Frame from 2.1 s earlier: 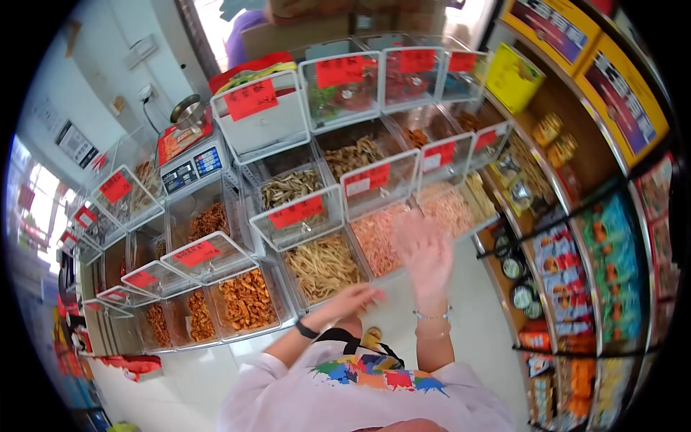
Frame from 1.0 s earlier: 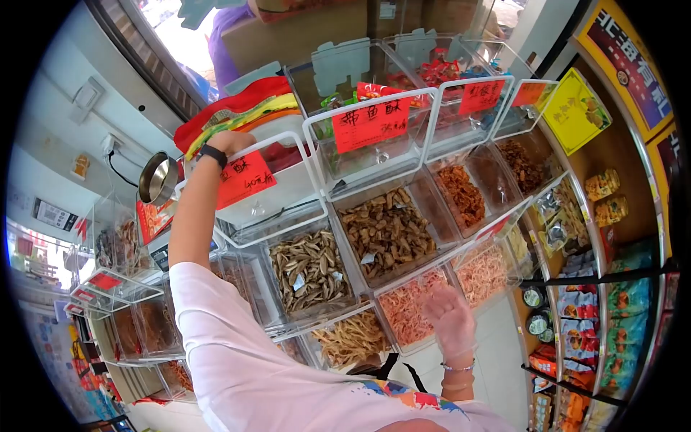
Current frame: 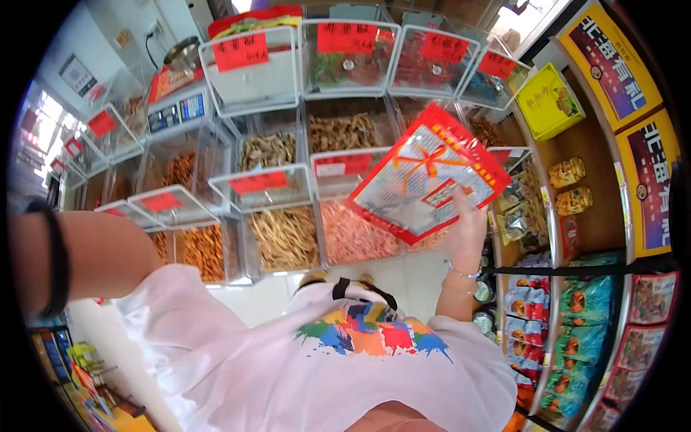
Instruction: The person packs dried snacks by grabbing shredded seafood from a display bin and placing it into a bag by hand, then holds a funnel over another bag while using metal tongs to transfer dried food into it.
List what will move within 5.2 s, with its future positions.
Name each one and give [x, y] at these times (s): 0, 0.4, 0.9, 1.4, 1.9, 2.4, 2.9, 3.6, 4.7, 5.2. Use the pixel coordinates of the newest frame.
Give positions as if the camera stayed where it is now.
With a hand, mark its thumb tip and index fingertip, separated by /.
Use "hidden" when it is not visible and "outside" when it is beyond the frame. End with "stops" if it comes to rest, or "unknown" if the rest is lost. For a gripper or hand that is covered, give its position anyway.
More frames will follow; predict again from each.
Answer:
red and clear plastic snack bag: [426, 175] [493, 209] [508, 224] [508, 228] [499, 238] [451, 285] [413, 286] [377, 268] [400, 267] [407, 305]
right hand: [458, 193]/[458, 183] [516, 222]/[517, 211] [530, 237]/[529, 223] [530, 241]/[529, 228] [514, 246]/[516, 230] [467, 280]/[466, 265] [429, 313]/[426, 305] [425, 275]/[422, 271] [421, 305]/[414, 297] [376, 306]/[368, 300]

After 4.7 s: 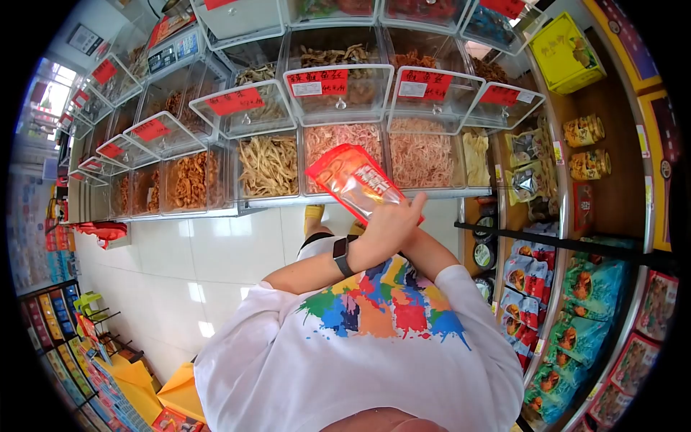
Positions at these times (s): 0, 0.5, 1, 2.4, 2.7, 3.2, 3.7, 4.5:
red and clear plastic snack bag: [356, 184] [367, 235] [325, 212] [290, 191] [274, 182] [271, 162] [284, 155] [294, 146]
handful of pink shredded squid: hidden hidden hidden hidden hidden [342, 154] [336, 132] [343, 136]
left hand: [408, 217]/[418, 201] [377, 241]/[396, 198] [326, 220]/[324, 201] [285, 198]/[277, 193] [268, 188]/[264, 180] [267, 167]/[263, 150] [303, 161]/[293, 140] [313, 155]/[305, 135]
right hand: [379, 234]/[373, 224] [334, 233]/[327, 226] [359, 155]/[354, 152] [350, 161]/[351, 145] [355, 152]/[354, 140] [347, 160]/[346, 130] [354, 134]/[346, 114] [356, 140]/[342, 126]

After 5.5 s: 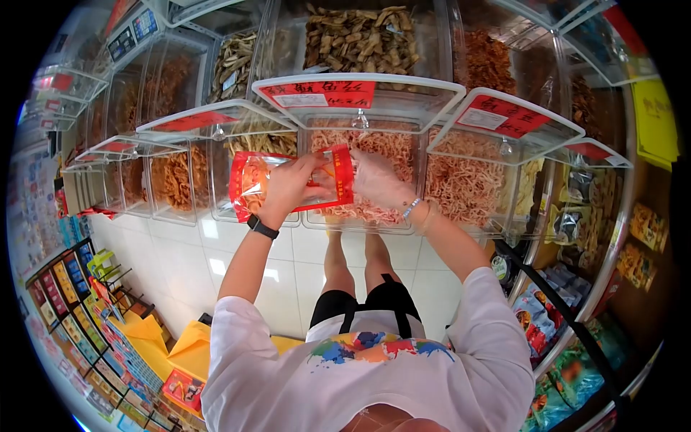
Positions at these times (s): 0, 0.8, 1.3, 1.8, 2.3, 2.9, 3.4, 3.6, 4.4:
red and clear plastic snack bag: [292, 181] [298, 196] [298, 183] [297, 192] [302, 194] [298, 200] [300, 209] [302, 209] [309, 200]
handful of pink shredded squid: [343, 175] [337, 193] [313, 187] hidden hidden hidden hidden hidden hidden
left hand: [328, 193]/[320, 162] [354, 213]/[341, 167] [333, 213]/[323, 155] [312, 210]/[294, 177] [311, 206]/[289, 179] [322, 216]/[301, 179] [321, 221]/[300, 187] [318, 218]/[297, 183] [316, 207]/[295, 176]
right hand: [347, 180]/[346, 162] [345, 198]/[342, 194] [315, 202]/[312, 196] [348, 188]/[334, 187] [344, 191]/[345, 171] [330, 203]/[329, 198] [307, 213]/[313, 221] [292, 212]/[290, 216] [354, 204]/[360, 194]

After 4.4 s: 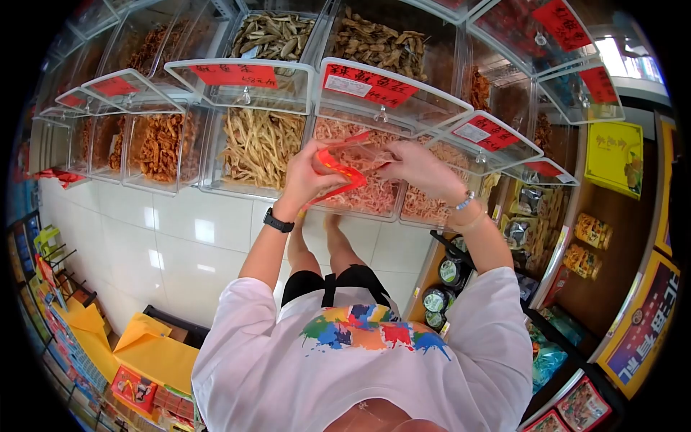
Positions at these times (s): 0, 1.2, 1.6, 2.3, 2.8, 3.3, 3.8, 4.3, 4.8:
red and clear plastic snack bag: [343, 170] [348, 171] [355, 175] [355, 177] [266, 184] [265, 199] [282, 189] [304, 189] [325, 181]
handful of pink shredded squid: hidden hidden hidden hidden hidden [371, 177] [369, 167] [370, 172] [357, 178]
left hand: [344, 178]/[331, 148] [359, 180]/[343, 146] [363, 187]/[345, 151] [363, 198]/[336, 161] [279, 194]/[249, 172] [270, 216]/[247, 191] [290, 208]/[267, 185] [306, 207]/[281, 181] [344, 197]/[322, 168]
right hand: [388, 176]/[390, 169] [342, 178]/[365, 188] [361, 158]/[357, 179] [399, 156]/[399, 141] [387, 164]/[385, 158] [362, 194]/[366, 176] [371, 177]/[377, 154] [372, 173]/[375, 155] [363, 183]/[357, 179]

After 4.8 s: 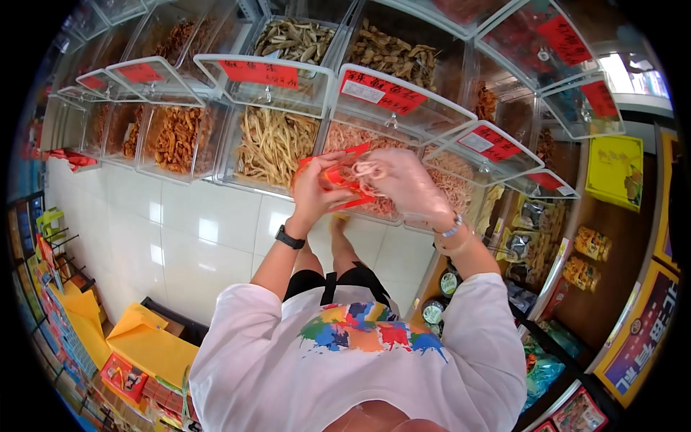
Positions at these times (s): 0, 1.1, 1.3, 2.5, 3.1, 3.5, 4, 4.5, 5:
red and clear plastic snack bag: [337, 178] [274, 160] [199, 157] hidden hidden hidden hidden [225, 89] [260, 171]
left hand: [354, 193]/[335, 165] [275, 164]/[245, 127] [195, 159]/[177, 131] [89, 144]/[87, 140] [103, 129]/[102, 125] [106, 127]/[105, 122] [76, 63]/[90, 51] [158, 89]/[191, 88] [235, 151]/[258, 156]
right hand: [373, 177]/[368, 174] [182, 177]/[204, 171] [87, 171]/[117, 177] unknown

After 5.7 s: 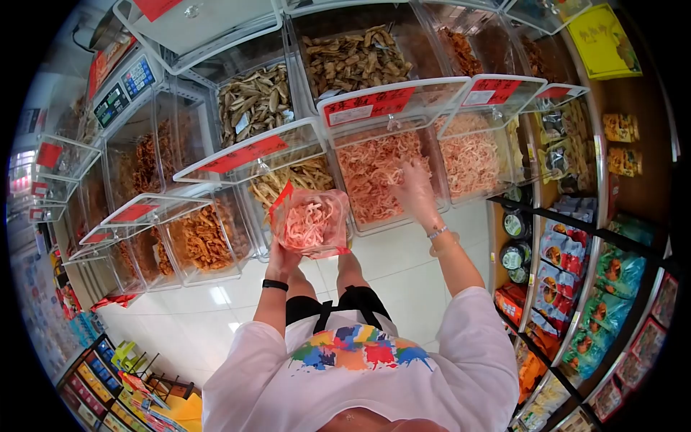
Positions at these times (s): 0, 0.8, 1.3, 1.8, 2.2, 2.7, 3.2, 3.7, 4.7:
red and clear plastic snack bag: [311, 221] [331, 201] [346, 190] [374, 199] [319, 198] [82, 209] [38, 110] [45, 96] [59, 193]
handful of pink shredded squid: [402, 175] [415, 167] [416, 173] [387, 209] hidden hidden hidden hidden hidden
left hand: [277, 228]/[295, 217] [291, 213]/[305, 206] [305, 202]/[317, 195] [322, 204]/[335, 201] [268, 224]/[298, 208] [110, 243]/[126, 204] [83, 238]/[90, 216] [81, 243]/[88, 226] [40, 236]/[30, 201]
right hand: [392, 184]/[397, 170] [414, 163]/[411, 152] [426, 181]/[422, 172] [399, 235]/[395, 231] [257, 307]/[261, 286] [37, 282]/[33, 250] unknown

